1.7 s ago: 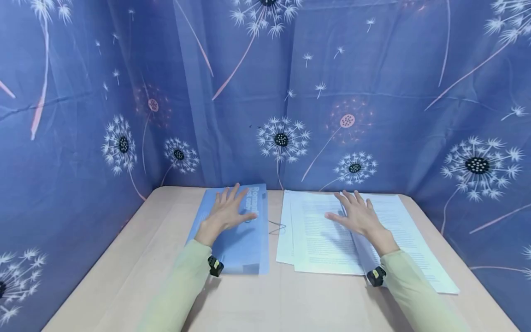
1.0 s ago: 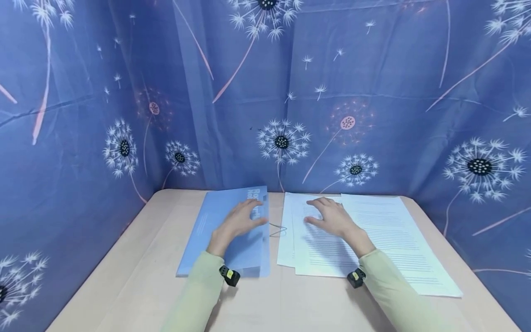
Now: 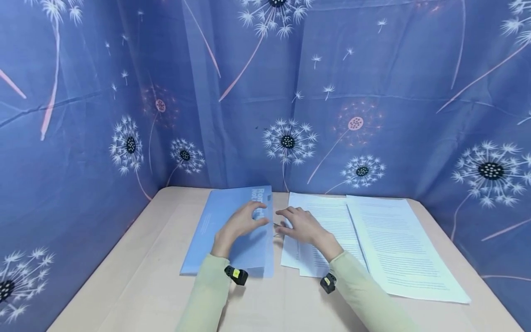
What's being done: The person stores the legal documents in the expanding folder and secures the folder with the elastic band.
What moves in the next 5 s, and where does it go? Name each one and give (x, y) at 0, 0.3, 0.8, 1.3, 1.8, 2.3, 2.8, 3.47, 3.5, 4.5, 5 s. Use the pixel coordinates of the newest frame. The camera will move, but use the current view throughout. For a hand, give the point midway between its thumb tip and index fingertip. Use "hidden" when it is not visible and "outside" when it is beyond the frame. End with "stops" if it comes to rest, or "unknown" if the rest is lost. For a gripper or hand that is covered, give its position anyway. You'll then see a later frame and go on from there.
blue plastic expanding folder: (224, 223) (224, 223) (224, 223) (224, 222) (228, 225) (229, 225) (239, 237) (249, 228) (248, 228) (249, 220) (249, 220)
left hand: (270, 213) (272, 217) (274, 222) (273, 224) (275, 228) (271, 227) (267, 211) (258, 195) (257, 195) (239, 183) (241, 182)
right hand: (279, 220) (275, 224) (270, 231) (272, 234) (273, 234) (274, 235) (274, 236) (279, 235) (280, 235) (282, 237) (293, 226)

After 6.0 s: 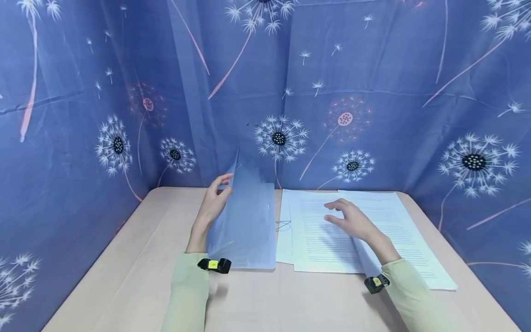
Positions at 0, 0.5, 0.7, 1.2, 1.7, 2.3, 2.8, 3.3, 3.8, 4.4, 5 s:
right hand: (328, 211) (346, 212) (354, 214) (367, 216) (383, 221) (398, 227) (406, 230) (412, 231) (416, 230) (418, 225) (417, 218)

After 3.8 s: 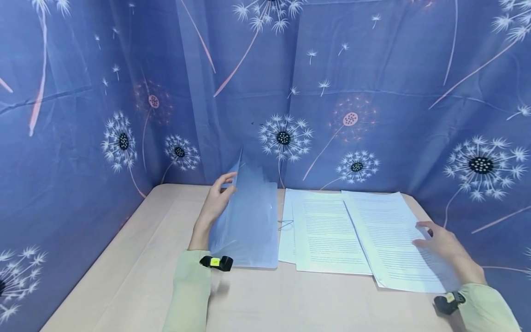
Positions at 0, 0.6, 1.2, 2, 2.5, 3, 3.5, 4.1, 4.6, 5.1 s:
white printed document: (396, 237) (396, 237) (396, 235) (392, 228) (388, 222) (381, 218) (368, 209) (353, 199) (338, 191) (325, 187)
right hand: (420, 232) (422, 227) (422, 220) (424, 211) (420, 204) (415, 198) (403, 190) (387, 179) (372, 171) (358, 166)

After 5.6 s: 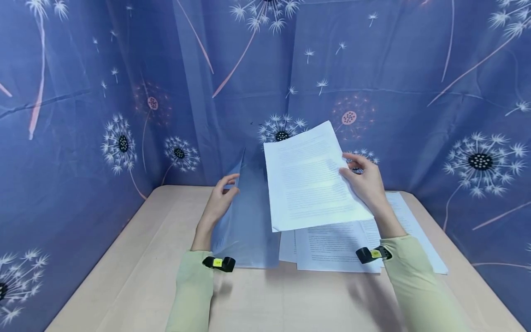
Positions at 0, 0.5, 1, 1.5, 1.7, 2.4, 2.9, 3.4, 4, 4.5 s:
blue plastic expanding folder: (245, 220) (242, 222) (238, 224) (233, 233) (235, 241) (236, 242) (238, 242) (239, 244) stops
white printed document: (312, 179) (296, 181) (285, 182) (275, 187) (271, 188) (269, 191) (266, 192) (263, 195) (258, 200) (255, 201)
right hand: (345, 160) (328, 162) (316, 162) (306, 164) (303, 165) (301, 167) (295, 167) (288, 169) (278, 175) (273, 178)

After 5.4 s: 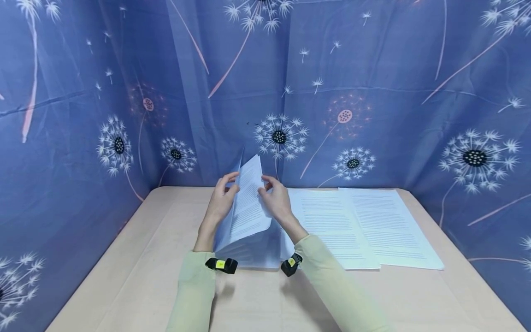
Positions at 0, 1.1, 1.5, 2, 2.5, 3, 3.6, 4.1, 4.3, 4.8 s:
blue plastic expanding folder: (244, 243) (244, 243) (247, 239) (248, 236) (251, 233) stops
right hand: (263, 182) (252, 192) (256, 192) (255, 193) (283, 193) (305, 193) (323, 198) (323, 196) (327, 197) (332, 199)

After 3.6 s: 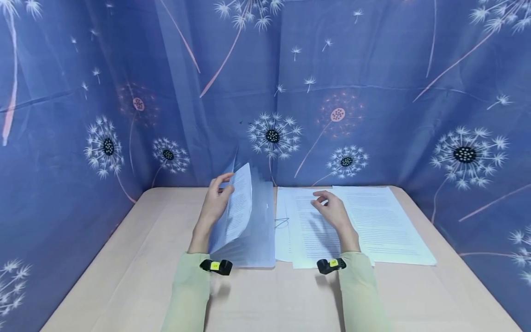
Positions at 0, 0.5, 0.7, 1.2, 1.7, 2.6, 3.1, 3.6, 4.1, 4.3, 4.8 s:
white printed document: (324, 227) (324, 227) (324, 227) (324, 227) (324, 227) (324, 227) (324, 227) (325, 226) (326, 223) (326, 222) (328, 216)
right hand: (317, 197) (317, 195) (321, 196) (326, 197) (338, 201) (343, 208) (341, 213) (344, 213) (347, 206) (349, 205) (355, 199)

